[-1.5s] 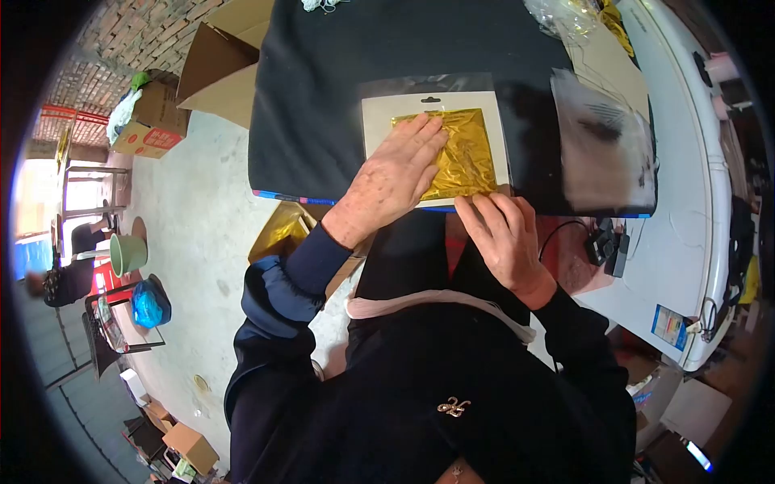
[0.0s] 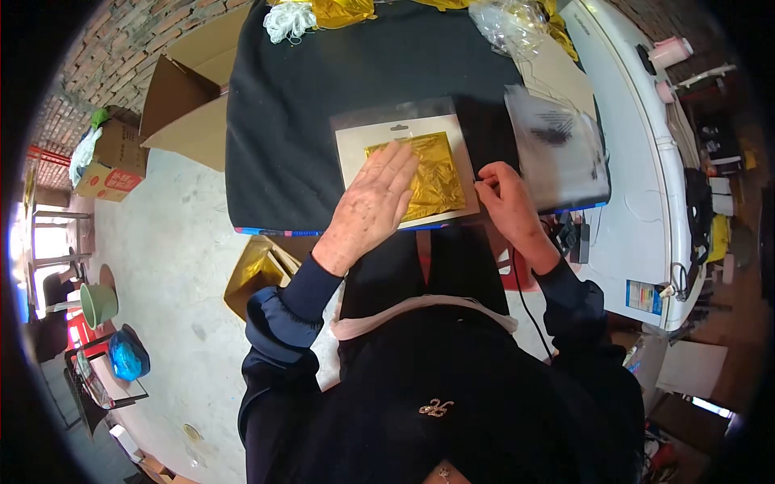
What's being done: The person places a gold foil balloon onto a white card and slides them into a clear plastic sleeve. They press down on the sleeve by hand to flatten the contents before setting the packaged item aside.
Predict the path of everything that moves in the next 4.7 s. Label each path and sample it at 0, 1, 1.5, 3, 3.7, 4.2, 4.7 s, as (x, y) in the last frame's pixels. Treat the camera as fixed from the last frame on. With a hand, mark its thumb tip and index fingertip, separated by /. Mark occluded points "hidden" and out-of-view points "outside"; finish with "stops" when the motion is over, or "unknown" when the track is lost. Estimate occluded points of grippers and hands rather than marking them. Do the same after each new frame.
clear sleeve with white card and gold foil balloon: (406, 167) (408, 178) (410, 183) (414, 180) (413, 180) (413, 183) (417, 193)
right hand: (478, 182)/(482, 180) (455, 219)/(441, 213) (455, 221)/(442, 221) (472, 201)/(471, 181) (471, 205)/(460, 179) (476, 237)/(465, 231) (460, 238)/(444, 226)

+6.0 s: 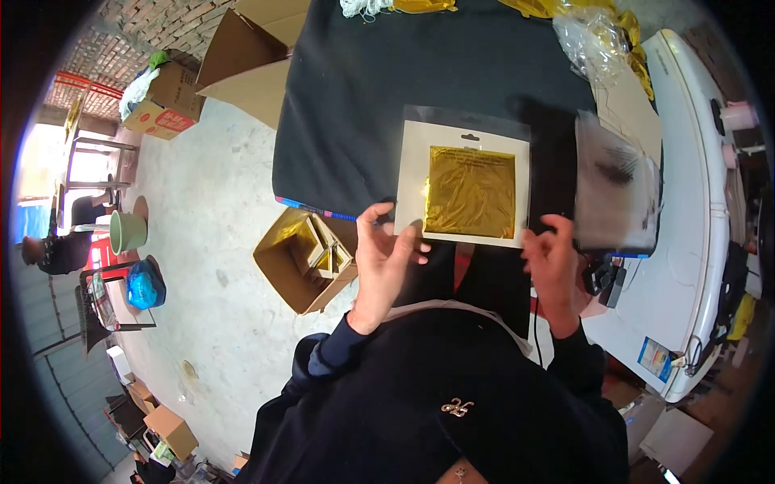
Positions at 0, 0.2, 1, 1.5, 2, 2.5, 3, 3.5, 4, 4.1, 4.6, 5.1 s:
left hand: (411, 228)/(393, 207) (411, 241)/(410, 226) (434, 237)/(423, 198) (447, 248)/(418, 222) (426, 251)/(422, 209) (439, 238)/(424, 190) (444, 242)/(426, 197) (435, 248)/(432, 200) (434, 245)/(431, 191) (434, 247)/(433, 190) (427, 251)/(429, 200) (422, 252)/(426, 203)
right hand: (524, 233)/(542, 220) (529, 228)/(547, 201) (456, 210)/(463, 155) (454, 211)/(455, 162) stops

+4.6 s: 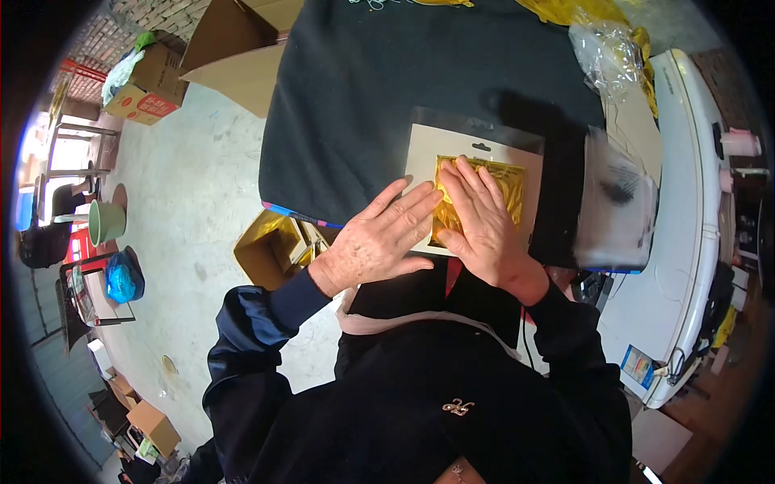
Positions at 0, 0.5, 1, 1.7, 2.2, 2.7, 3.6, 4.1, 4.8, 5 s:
clear sleeve with white card and gold foil balloon: (472, 186) (473, 187) (473, 190) (474, 193) (478, 194) (484, 201) (478, 196) (477, 202) (481, 193) (481, 192)
left hand: (427, 265)/(433, 212) (421, 266)/(429, 215) (415, 270)/(426, 230) (433, 244)/(448, 228) (473, 195)/(442, 137) (489, 205)/(482, 155) (483, 206)/(476, 165) (484, 218)/(478, 175) (489, 214)/(485, 172) (490, 212)/(485, 170)
right hand: (438, 232)/(441, 176) (451, 218)/(445, 196) (448, 219)/(440, 200) (448, 218)/(440, 188) (445, 221)/(439, 177) (479, 217)/(481, 190) (506, 255)/(483, 247) (501, 258)/(474, 262) (496, 256)/(485, 247) (497, 254)/(480, 253)

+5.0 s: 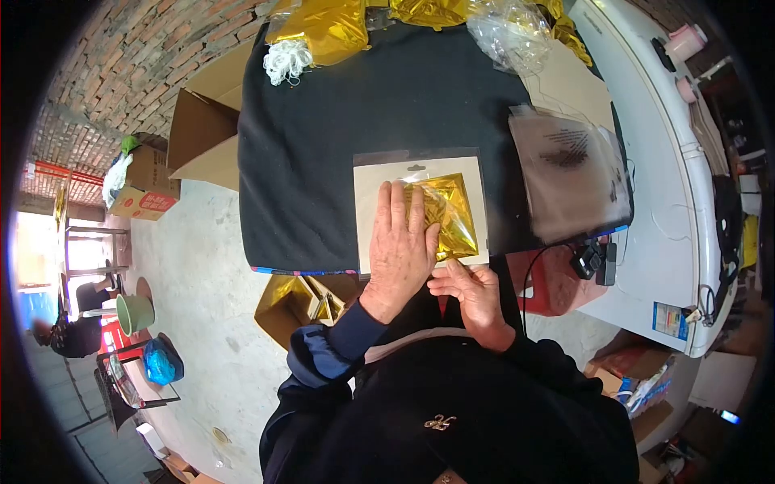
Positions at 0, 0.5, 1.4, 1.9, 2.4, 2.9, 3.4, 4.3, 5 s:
left hand: (433, 225)/(416, 190) (434, 222)/(427, 183) (441, 221)/(429, 181) (440, 222)/(433, 181) (443, 218)/(432, 180) (441, 219)/(432, 182) (435, 216)/(428, 174) (370, 188)/(372, 150) (366, 196)/(382, 161)
right hand: (454, 259)/(440, 263) (451, 256)/(439, 258) (476, 262)/(470, 284) (479, 266)/(481, 251) (486, 261)/(489, 244) (472, 258)/(470, 243) (443, 256)/(438, 236) stops

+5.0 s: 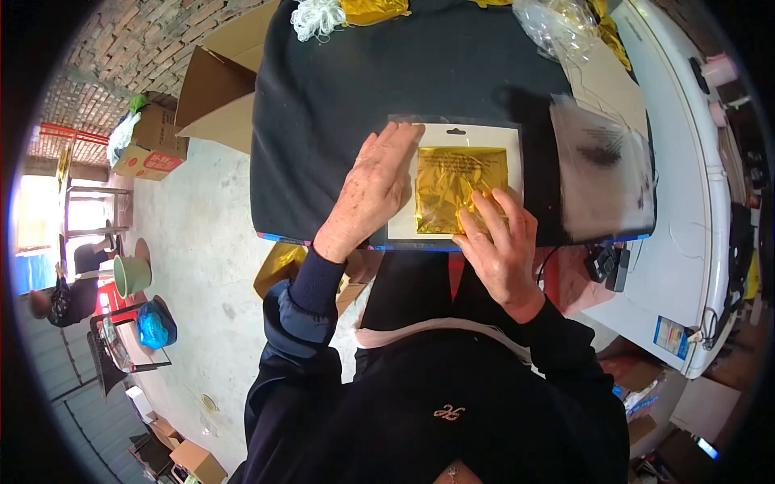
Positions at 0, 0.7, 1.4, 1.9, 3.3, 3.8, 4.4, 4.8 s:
left hand: (395, 165)/(417, 129) (414, 170)/(418, 138) (476, 211)/(477, 161) (475, 230)/(478, 170) (479, 215)/(488, 170) (476, 186)/(479, 144) (484, 215)/(480, 148) (480, 238)/(485, 159)
right hand: (463, 241)/(465, 214) (465, 234)/(456, 206) (487, 233)/(501, 205) (494, 234)/(511, 205) (491, 246)/(515, 198) (494, 247)/(515, 197) (503, 248)/(511, 223) (487, 250)/(501, 220)

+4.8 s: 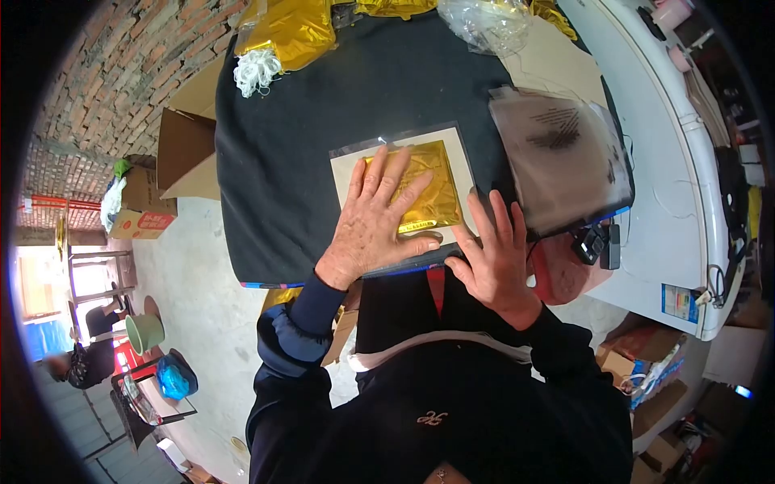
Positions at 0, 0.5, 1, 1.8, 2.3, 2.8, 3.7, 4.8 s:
clear sleeve with white card and gold foil balloon: (406, 195) (405, 195) (405, 198) (401, 200) (401, 200) (401, 199) (408, 201) (411, 222)
left hand: (439, 253)/(429, 174) (424, 230)/(432, 174) (415, 227)/(432, 185) (417, 225)/(435, 186) (416, 223)/(434, 186) (422, 225)/(434, 182) (386, 202)/(382, 164) (436, 273)/(430, 213)
right hand: (450, 262)/(456, 232) (438, 255)/(450, 227) (438, 253)/(455, 216) (431, 237)/(447, 217) (430, 243)/(449, 228) (432, 249)/(449, 215) (468, 237)/(467, 218) (480, 281)/(476, 261)

